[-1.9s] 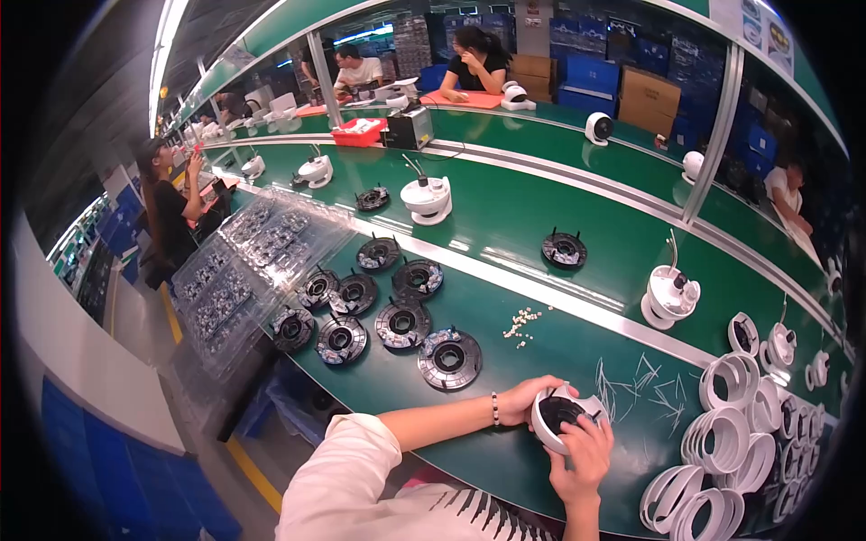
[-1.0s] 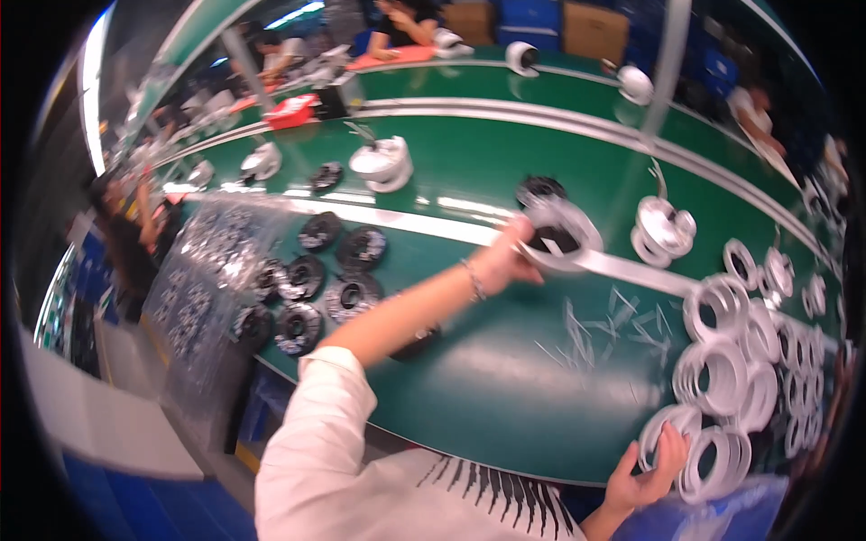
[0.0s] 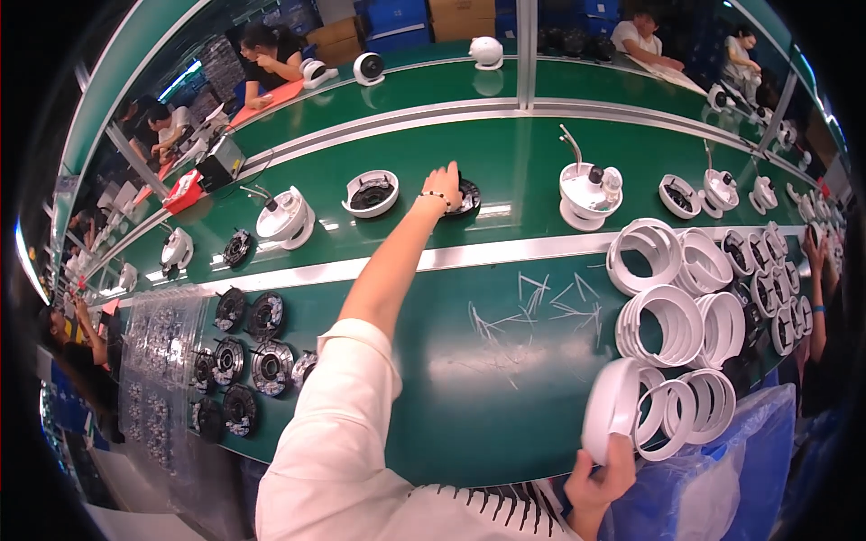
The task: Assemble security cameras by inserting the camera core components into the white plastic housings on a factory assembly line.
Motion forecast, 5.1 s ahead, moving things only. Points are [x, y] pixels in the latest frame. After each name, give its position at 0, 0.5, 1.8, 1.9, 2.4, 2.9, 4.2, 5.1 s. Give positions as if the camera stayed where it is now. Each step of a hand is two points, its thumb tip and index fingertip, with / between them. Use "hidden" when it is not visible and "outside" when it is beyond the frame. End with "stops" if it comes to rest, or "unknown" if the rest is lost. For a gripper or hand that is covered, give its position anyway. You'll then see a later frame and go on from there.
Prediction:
white plastic housing ring: [613, 410] [452, 416] [424, 431] [428, 425] [426, 414] [382, 377] [350, 387] [275, 235]
black camera core disc: [460, 197] [446, 209] [351, 338] [349, 341] [358, 353] [373, 377] [354, 386] [269, 241]
left hand: [454, 190]/[451, 166] [445, 200]/[435, 187] [343, 329]/[349, 306] [344, 331]/[349, 307] [354, 334]/[362, 310] [352, 335]/[407, 328] [362, 354]/[405, 329] [253, 231]/[274, 223]
right hand: [581, 450]/[606, 437] [486, 455]/[479, 452] [423, 477]/[425, 467] [453, 464]/[453, 461] [448, 442]/[453, 355] [396, 404]/[457, 312] [385, 413]/[422, 323] [635, 425]/[663, 413]

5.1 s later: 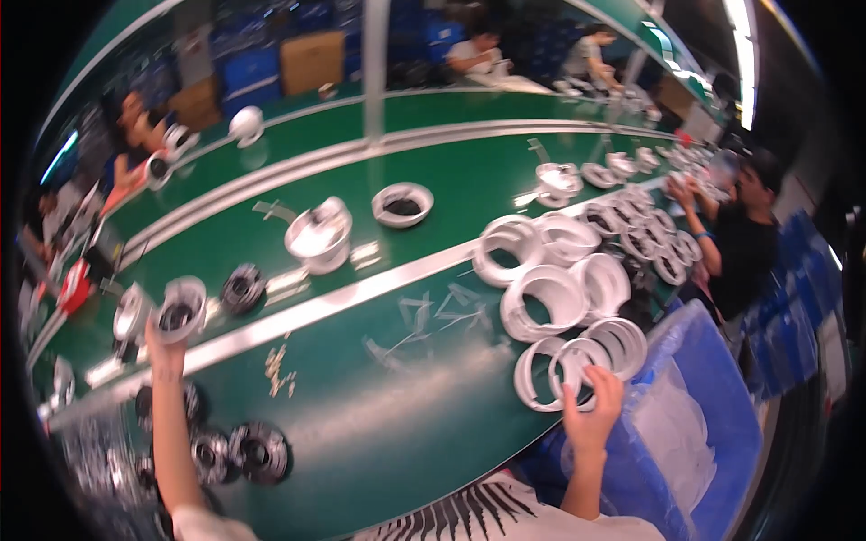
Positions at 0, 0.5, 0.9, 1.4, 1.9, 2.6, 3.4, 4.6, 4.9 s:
white plastic housing ring: [181, 310] [200, 286] [182, 309] stops
black camera core disc: [177, 316] [197, 285] [181, 309] stops
white plastic housing ring: [580, 373] [599, 363] [466, 379] [380, 439] [384, 428] [392, 431] [387, 399] [345, 403] [339, 408]
black camera core disc: [244, 288] [244, 288] [244, 288] [285, 269] [275, 386] [289, 397] [307, 399] [318, 415] [315, 418]
left hand: [154, 311]/[172, 299] [180, 284]/[192, 282] [250, 267]/[234, 261] [285, 256]/[278, 252] [254, 368]/[270, 352] [270, 387]/[291, 357] [279, 383]/[305, 366] [280, 392]/[318, 367] [280, 400]/[314, 368]
right hand: [565, 392]/[586, 372] [588, 387]/[589, 385] [480, 432]/[489, 428] [410, 473]/[407, 467] [404, 471]/[403, 464] [394, 462]/[364, 410] [395, 430]/[389, 354] [347, 446]/[370, 354] [341, 454]/[367, 359]

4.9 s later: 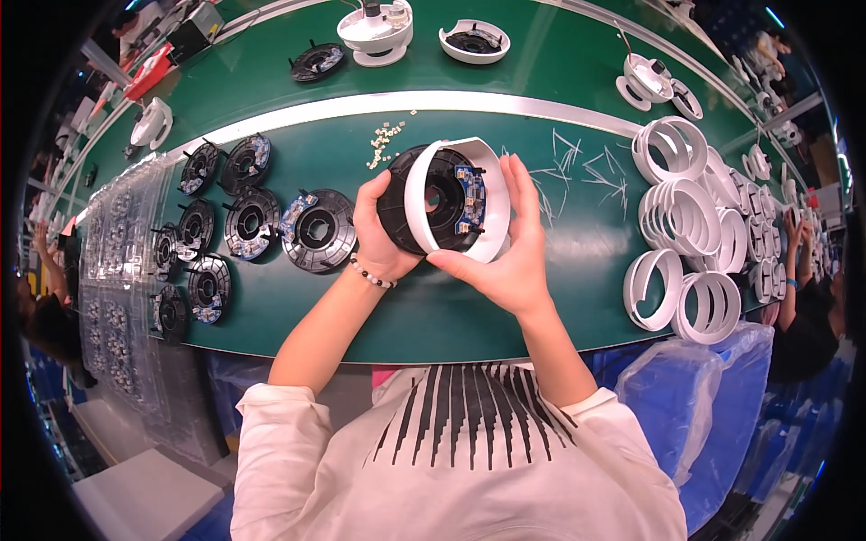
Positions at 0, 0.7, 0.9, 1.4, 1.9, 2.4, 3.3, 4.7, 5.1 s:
white plastic housing ring: [457, 203] [453, 202] [445, 200] [438, 188] [429, 197] [424, 187] [483, 206] [409, 26] outside
black camera core disc: [430, 200] [439, 201] [438, 201] [436, 188] [430, 197] [424, 190] [477, 207] [408, 27] outside
white plastic housing ring: [652, 289] [652, 289] [652, 289] [652, 289] [652, 289] [652, 289] [652, 289] [653, 294] [676, 278]
left hand: [384, 170]/[440, 150] [380, 172]/[446, 161] [378, 168]/[451, 161] [396, 180]/[442, 158] [372, 160]/[441, 156] [389, 183]/[432, 159] [392, 168]/[428, 170] [382, 41]/[365, 41] [526, 45]/[524, 22]
right hand: [434, 260]/[515, 162] [421, 264]/[510, 160] [421, 263]/[496, 154] [407, 248]/[492, 154] [394, 251]/[484, 136] [392, 234]/[472, 134] [449, 256]/[440, 238] [646, 304]/[650, 300] [666, 319]/[664, 319]

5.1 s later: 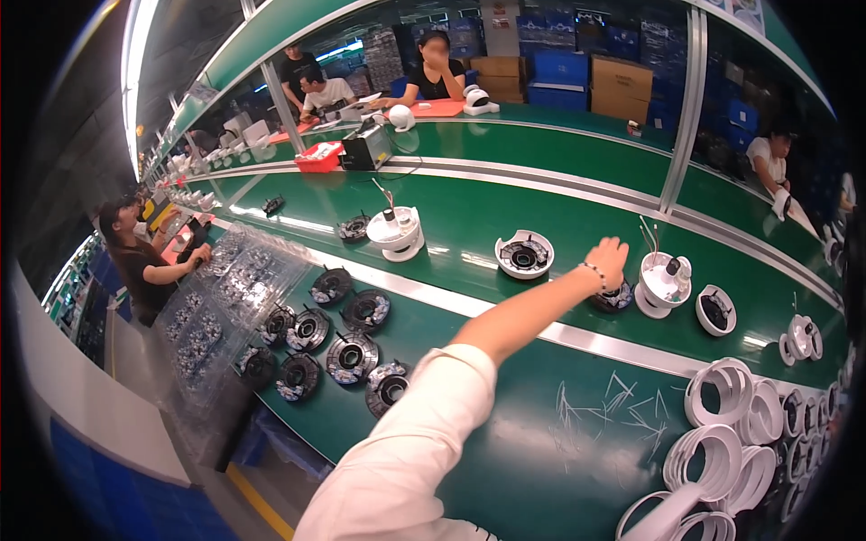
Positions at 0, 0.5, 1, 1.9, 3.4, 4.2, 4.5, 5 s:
black camera core disc: [612, 295] [620, 315] [560, 352] [453, 399] [457, 441] [508, 445] [595, 346] [615, 302]
white plastic housing ring: [663, 515] [575, 507] [540, 523] [524, 485] [465, 437] [512, 437] [598, 343] [618, 299]
left hand: [618, 275]/[621, 250] [637, 311]/[621, 280] [581, 321]/[574, 306] [458, 362]/[475, 352] [464, 378]/[514, 399] [504, 377]/[545, 388] [568, 304]/[581, 310] [605, 307]/[591, 298]
right hand: outside outside/[595, 530] [578, 502]/[566, 501] [508, 515]/[559, 452] [452, 460]/[527, 403] [480, 450]/[575, 409] [589, 507]/[636, 491] [622, 538]/[628, 537]

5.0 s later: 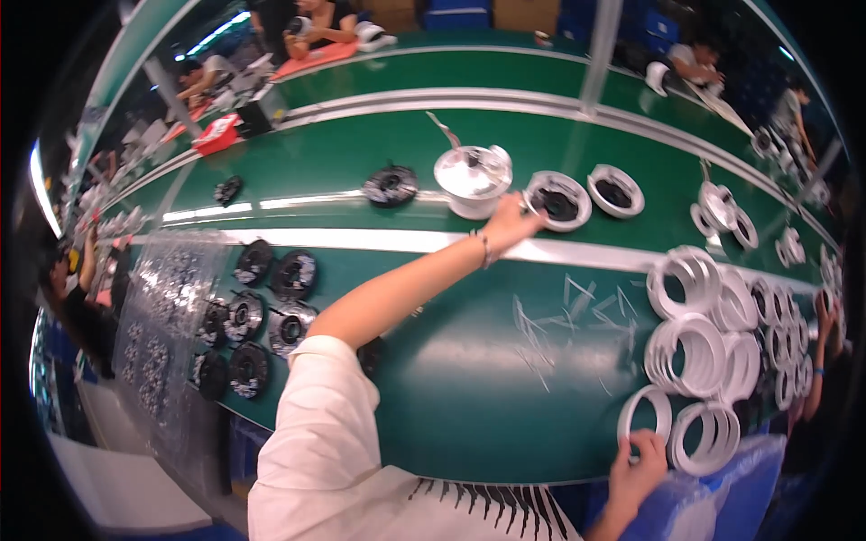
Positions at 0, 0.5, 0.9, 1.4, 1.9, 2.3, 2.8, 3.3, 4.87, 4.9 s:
black camera core disc: [555, 203] [718, 251] stops
white plastic housing ring: [556, 200] [719, 250] stops
white plastic housing ring: [644, 422] [520, 387] [494, 417] [487, 404] [493, 408] [475, 409] [477, 363] [444, 374] [588, 383] [602, 386]
black camera core disc: [391, 185] [391, 185] [400, 196] [376, 354] [404, 372] [421, 377] [448, 376] [424, 388] [613, 400] [628, 403]
left hand: [543, 211]/[524, 204] [421, 185]/[405, 158] [422, 177]/[416, 169] [387, 277]/[395, 262] [419, 323]/[421, 296] [433, 336]/[434, 305] [452, 380]/[468, 335] [416, 331]/[455, 330] [490, 307]/[527, 309] [493, 306]/[529, 310]
right hand: [626, 443]/[632, 441] [548, 409]/[559, 409] [531, 402]/[530, 380] [480, 430]/[488, 418] [473, 445]/[477, 433] [475, 445]/[487, 376] [462, 380]/[524, 323] [436, 403]/[502, 326] [480, 382]/[570, 313] [483, 383]/[572, 314]

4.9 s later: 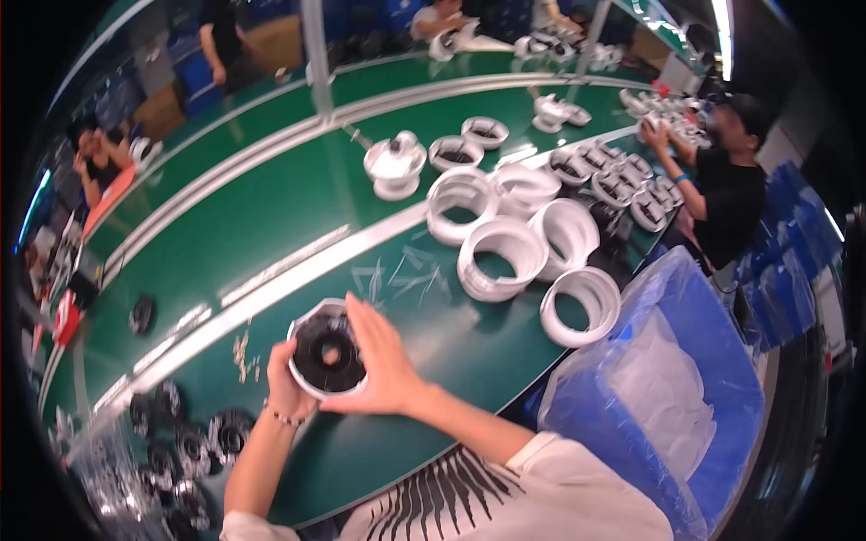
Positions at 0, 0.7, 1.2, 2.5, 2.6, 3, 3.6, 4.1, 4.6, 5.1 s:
white plastic housing ring: [576, 310] [576, 310] [410, 379] [329, 369] [306, 352] [294, 360] [288, 380] [284, 381] [287, 383] [294, 395]
white plastic housing ring: [329, 349] [284, 218] [259, 259] stops
black camera core disc: [330, 352] [281, 218] [255, 263] stops
black camera core disc: [233, 437] [233, 437] [233, 437] [239, 392] [250, 376] [258, 389] [262, 399] [253, 400] [256, 400] [268, 410]
left hand: [287, 335]/[324, 319] [261, 218]/[281, 214] [227, 294]/[229, 277] [237, 374]/[230, 371] [257, 366]/[244, 361] [236, 372]/[280, 345] [245, 368]/[275, 348] [242, 376]/[270, 348] [243, 376]/[276, 344] [239, 380]/[292, 354]
right hand: [327, 402]/[351, 299] [502, 292]/[505, 287] [396, 425]/[395, 420] [330, 419]/[326, 325] [302, 383]/[319, 308] [301, 402]/[315, 311] [304, 424]/[297, 324] [299, 431]/[295, 332] [304, 433]/[288, 335] [306, 436]/[282, 339]

